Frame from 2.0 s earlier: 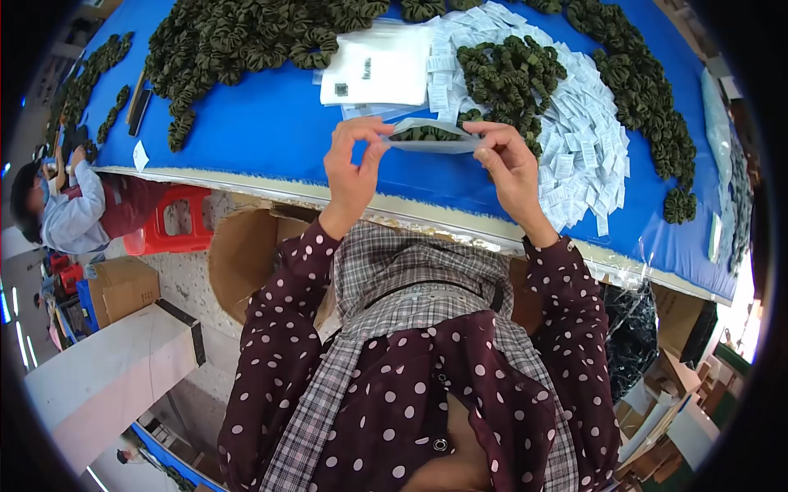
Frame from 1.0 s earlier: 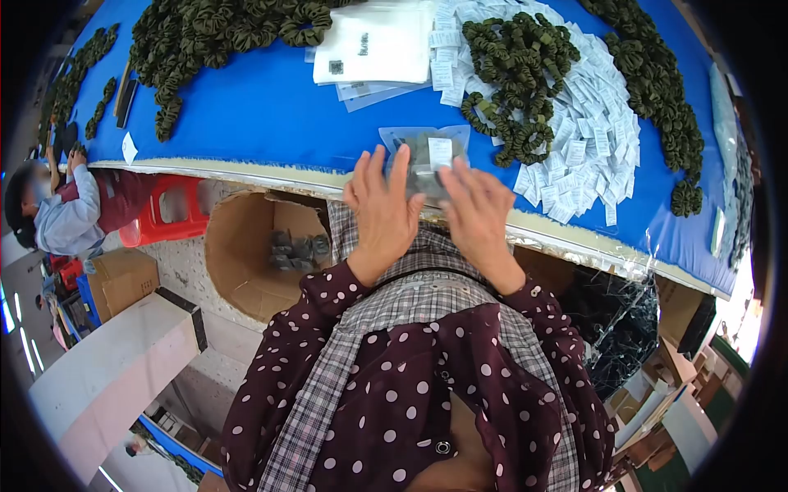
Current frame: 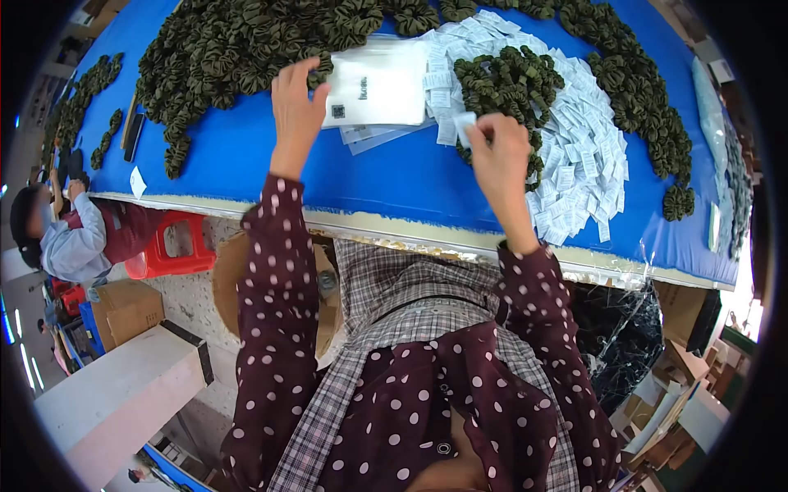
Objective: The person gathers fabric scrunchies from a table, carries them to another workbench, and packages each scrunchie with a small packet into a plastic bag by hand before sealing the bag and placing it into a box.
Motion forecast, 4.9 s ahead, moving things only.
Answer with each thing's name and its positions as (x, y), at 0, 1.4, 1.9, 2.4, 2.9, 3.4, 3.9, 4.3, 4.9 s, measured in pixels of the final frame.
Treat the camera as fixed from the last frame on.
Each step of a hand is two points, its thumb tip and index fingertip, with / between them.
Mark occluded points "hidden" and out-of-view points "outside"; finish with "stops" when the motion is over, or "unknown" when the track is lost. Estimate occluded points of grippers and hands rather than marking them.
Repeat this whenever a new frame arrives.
large dark green scrunchie: (313, 69) (454, 184) (444, 173) (438, 183) (441, 193) (419, 166) (416, 169) (416, 172) (432, 189)
small white packet: (465, 127) (468, 175) (448, 163) (442, 176) (437, 176) (426, 158) (420, 163) (421, 165) (439, 183)
clear plastic bag: hidden (374, 90) (381, 184) (375, 181) (398, 167) (420, 173) (418, 182) (417, 183) (431, 202)
left hand: (325, 84)/(318, 62) (410, 124)/(403, 94) (414, 201)/(413, 187) (406, 182)/(400, 181) (402, 209)/(393, 195) (418, 219)/(404, 190) (405, 226)/(389, 202) (407, 234)/(408, 229) (402, 243)/(399, 235)
right hand: (468, 132)/(476, 134) (471, 172)/(470, 156) (456, 160)/(457, 147) (450, 173)/(451, 155) (441, 182)/(449, 153) (446, 203)/(464, 170) (441, 220)/(444, 210) (420, 240)/(415, 236) (644, 281)/(641, 275)

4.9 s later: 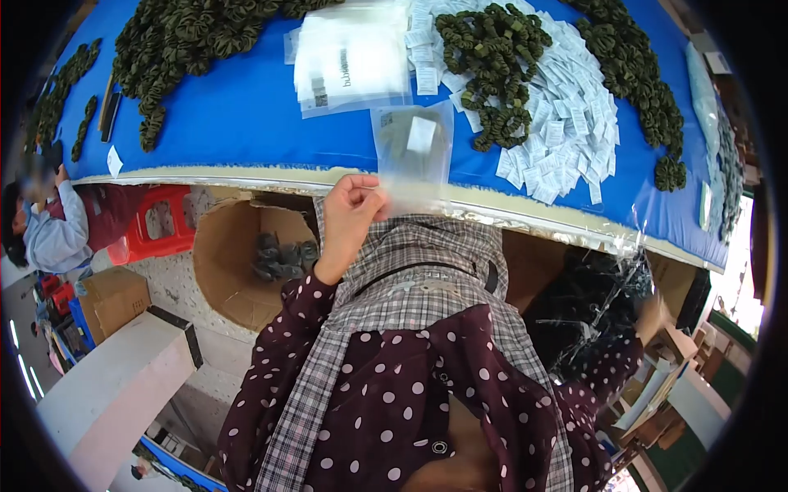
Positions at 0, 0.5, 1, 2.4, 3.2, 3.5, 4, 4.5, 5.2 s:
small white packet: (421, 134) (419, 134) (422, 115) hidden hidden hidden hidden hidden hidden
clear plastic bag: (412, 154) (415, 154) (418, 129) (309, 253) hidden hidden hidden hidden hidden
thin dark green scrunchie: hidden hidden (509, 115) (509, 115) (503, 93) (476, 80) (431, 81) (413, 94) hidden
small white packet: hidden hidden hidden hidden hidden (435, 56) (437, 95) hidden hidden
large dark green scrunchie: hidden hidden hidden hidden hidden hidden outside (391, 111) (462, 124)
left hand: (382, 198)/(379, 189) (382, 191)/(384, 185) (379, 153)/(373, 151) (302, 256)/(311, 225) (421, 48)/(418, 40) (426, 67)/(422, 52) outside (393, 109)/(393, 93) (385, 160)/(391, 137)
right hand: (639, 246)/(635, 240) (456, 196)/(448, 193) (464, 149)/(468, 152) (471, 135)/(488, 126) (495, 123)/(499, 106) (476, 89)/(469, 74) (438, 88)/(430, 73) (412, 105)/(416, 85) (470, 117)/(473, 111)

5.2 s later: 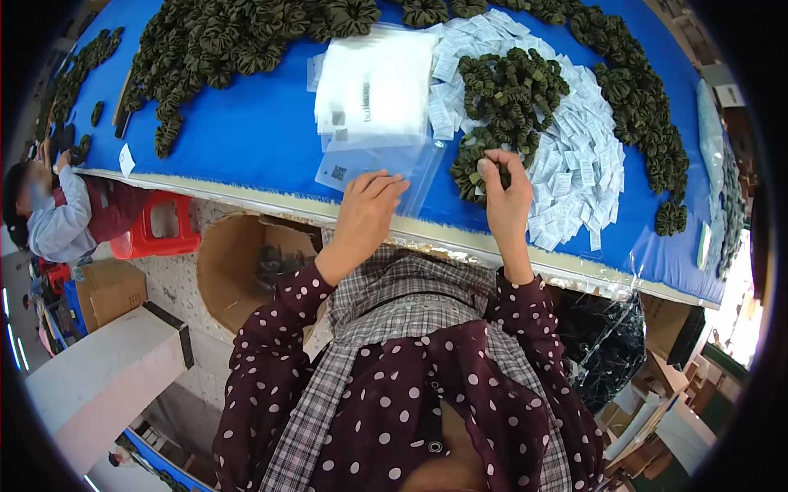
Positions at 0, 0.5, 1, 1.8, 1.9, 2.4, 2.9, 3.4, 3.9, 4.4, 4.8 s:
large dark green scrunchie: (475, 172) (438, 179) (423, 201) (443, 200) (438, 193) (408, 161) (407, 159) (408, 165) (407, 165) (409, 170) (421, 180)
clear plastic bag: (376, 170) (369, 168) (373, 164) (418, 153) (414, 169) (414, 180) (412, 177) (408, 172) (407, 180) (410, 184) (423, 196)
left hand: (398, 201)/(405, 179) (399, 187)/(400, 183) (404, 187)/(404, 185) (405, 207)/(390, 165) (404, 212)/(390, 172) (417, 480)/(497, 440) outside/(519, 491) (457, 279)/(456, 245) (377, 209)/(378, 202) (387, 226)/(390, 224) (393, 227)/(393, 224)
right hand: (483, 167)/(487, 160) (451, 171)/(457, 165) (425, 186)/(420, 144) (439, 210)/(460, 159) (430, 203)/(451, 161) (445, 206)/(467, 181) (455, 201)/(464, 182) (428, 151)/(423, 109) (422, 213)/(421, 196) (402, 237)/(398, 235) (547, 255)/(548, 240)

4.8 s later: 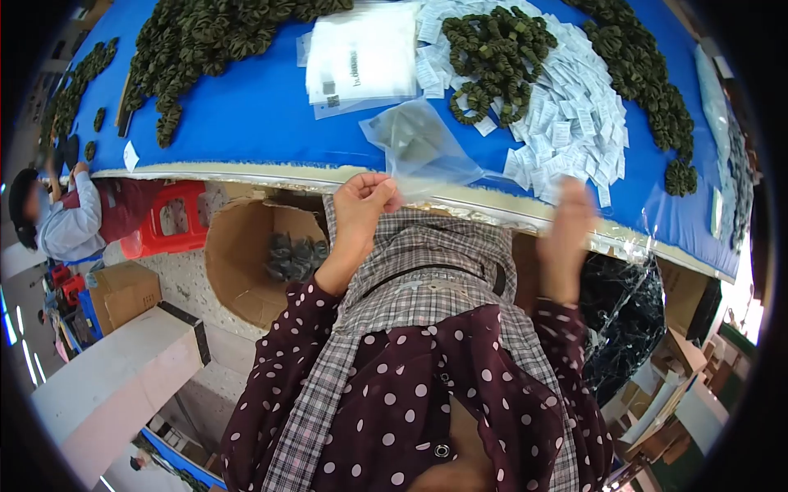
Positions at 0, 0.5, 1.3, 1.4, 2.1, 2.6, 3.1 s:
large dark green scrunchie: (412, 134) (424, 140) (424, 148) (424, 151) (424, 161) (356, 188) hidden
clear plastic bag: (416, 150) (425, 156) (424, 155) (424, 158) (423, 163) (356, 188) hidden
left hand: (388, 184)/(389, 182) (389, 201)/(396, 195) (390, 184)/(385, 186) (391, 189)/(386, 190) (416, 191)/(396, 165) (360, 214)/(334, 176) (358, 240)/(361, 230)
right hand: (553, 205)/(552, 189) (508, 207)/(499, 195) (470, 178)/(473, 180) (468, 178)/(470, 181) (455, 184)/(462, 159) (409, 221)/(408, 179) (513, 171)/(543, 132)

